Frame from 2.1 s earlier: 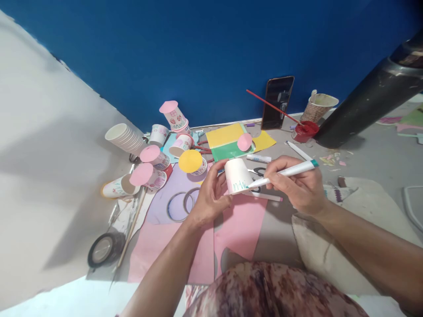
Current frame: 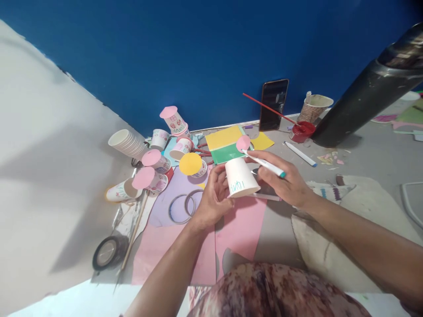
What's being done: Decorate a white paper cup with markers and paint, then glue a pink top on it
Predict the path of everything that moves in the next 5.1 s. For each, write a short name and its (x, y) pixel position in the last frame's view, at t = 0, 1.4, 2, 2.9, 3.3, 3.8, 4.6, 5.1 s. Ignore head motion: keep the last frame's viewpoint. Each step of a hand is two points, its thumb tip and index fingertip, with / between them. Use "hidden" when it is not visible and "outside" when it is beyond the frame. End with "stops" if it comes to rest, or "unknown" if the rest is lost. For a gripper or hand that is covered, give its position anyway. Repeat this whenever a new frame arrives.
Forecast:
white paper cup with green scribbles: (241, 178) (232, 181) (233, 182) (233, 178) (233, 177) (233, 175) stops
white marker with teal end: (266, 165) (269, 184) (269, 183) (274, 177) (274, 172) (277, 167) (280, 162) (279, 162)
left hand: (244, 199)/(229, 168) (236, 196)/(229, 168) (235, 198)/(229, 169) (235, 198)/(226, 167) (236, 197)/(225, 167) (239, 192)/(222, 166) stops
right hand: (255, 170)/(247, 155) (250, 190)/(249, 188) (251, 188)/(251, 189) (255, 182)/(255, 185) (256, 175)/(257, 179) (259, 171)/(261, 176) (263, 164)/(263, 171) (261, 165)/(255, 154)

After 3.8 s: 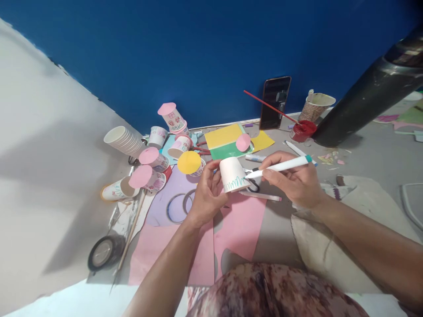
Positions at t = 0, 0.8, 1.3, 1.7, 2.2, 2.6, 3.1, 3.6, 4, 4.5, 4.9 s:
white marker with teal end: (279, 167) (281, 162) (279, 162) (264, 171) (270, 164) (283, 179) (274, 181) (276, 174) (277, 171) (281, 166) (282, 165)
left hand: (239, 192)/(222, 165) (235, 190)/(219, 163) (236, 192)/(222, 163) (242, 199)/(230, 164) (241, 201)/(229, 163) (238, 201)/(229, 166) (235, 203)/(230, 167) (238, 199)/(226, 166) stops
right hand: (260, 171)/(261, 176) (264, 164)/(264, 170) (262, 164)/(256, 153) (246, 194)/(242, 158) (257, 193)/(249, 151) (262, 184)/(253, 185) (255, 185)/(253, 189) (258, 176)/(257, 183) (262, 173)/(259, 179) (265, 167)/(264, 177) (266, 166)/(263, 172)

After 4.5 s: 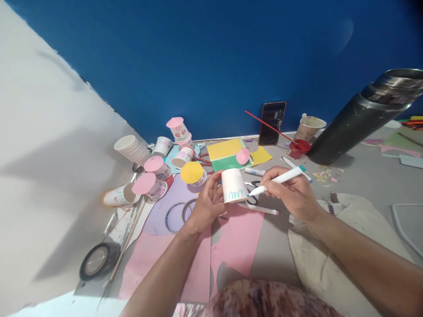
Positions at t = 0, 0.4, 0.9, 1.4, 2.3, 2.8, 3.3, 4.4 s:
white paper cup with green scribbles: (234, 186) (236, 187) (237, 188) (237, 188) (233, 191) (230, 190) (229, 190) (243, 188)
white marker with teal end: (278, 180) (279, 179) (277, 181) (280, 172) (261, 184) (263, 165) (267, 164) (270, 169)
left hand: (235, 206)/(225, 173) (237, 207)/(227, 175) (239, 210)/(229, 176) (238, 208)/(227, 176) (236, 202)/(223, 174) (231, 197)/(223, 174) (230, 199)/(226, 176) (250, 220)/(229, 171)
right hand: (263, 181)/(262, 190) (264, 180)/(261, 185) (262, 183)/(259, 188) (269, 171)/(261, 172) (256, 187)/(246, 174) (259, 179)/(253, 164) (270, 175)/(261, 172) (252, 211)/(237, 172)

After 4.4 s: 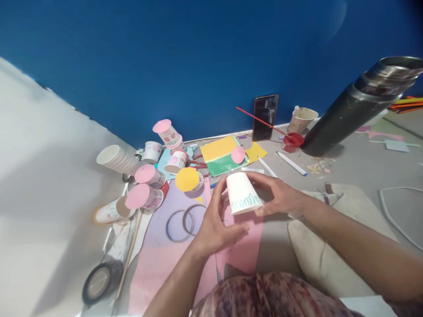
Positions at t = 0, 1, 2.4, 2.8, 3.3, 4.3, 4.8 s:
white paper cup with green scribbles: (243, 193) (238, 200) (223, 187) (222, 186) (222, 187) (225, 190) (226, 193)
white marker with blue end: (291, 164) (291, 164) (291, 164) (291, 164) (291, 164) (264, 184) (266, 198)
left hand: (252, 226)/(226, 175) (242, 212)/(231, 181) (220, 200)/(209, 176) (222, 198)/(209, 176) (223, 200)/(210, 176) (227, 206)/(217, 178) (231, 205)/(222, 180)
right hand: (253, 216)/(235, 176) (246, 211)/(234, 178) (257, 197)/(261, 200) (256, 192)/(249, 186) (263, 183)/(269, 185) (271, 198)/(257, 187) (256, 199)/(255, 199)

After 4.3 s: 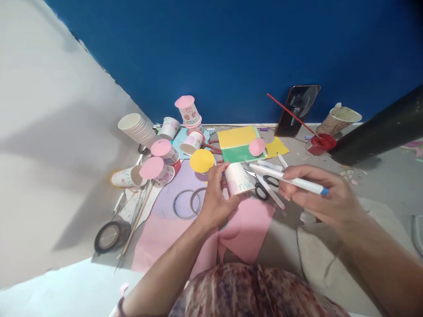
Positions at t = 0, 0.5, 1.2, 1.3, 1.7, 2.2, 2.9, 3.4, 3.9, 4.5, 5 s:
white paper cup with green scribbles: (238, 179) (239, 182) (240, 185) (240, 185) (240, 184) (242, 186) (242, 186) (242, 187) (244, 188) (245, 188) (242, 185)
white marker with blue end: (290, 179) (288, 194) (277, 202) (277, 202) (281, 198) (281, 197) (280, 197) (281, 198) (278, 202) (277, 202) (290, 190)
left hand: (237, 195)/(232, 165) (241, 195)/(237, 167) (245, 197)/(240, 171) (245, 198)/(240, 171) (239, 198)/(239, 171) (240, 201)/(242, 173) (239, 202)/(243, 174) (239, 203)/(243, 174) (247, 201)/(245, 175) (241, 203)/(244, 175) (236, 201)/(241, 170)
right hand: (295, 194)/(277, 181) (274, 193)/(273, 193) (261, 202)/(260, 204) (261, 202)/(260, 205) (269, 195)/(267, 199) (269, 195)/(267, 202) (269, 194)/(268, 202) (271, 194)/(268, 200) (266, 198)/(266, 207) (266, 198)/(265, 208) (273, 189)/(272, 192)

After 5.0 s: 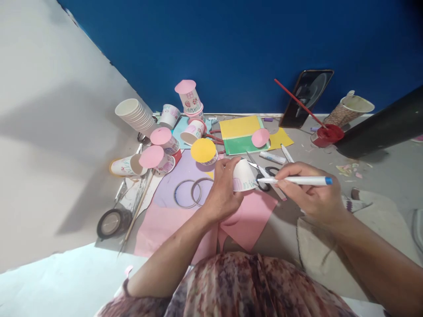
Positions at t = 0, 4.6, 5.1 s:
white marker with blue end: (295, 180) (402, 92) (362, 99)
right hand: (277, 180)/(275, 182) (385, 106)/(377, 111) (357, 109)/(352, 116)

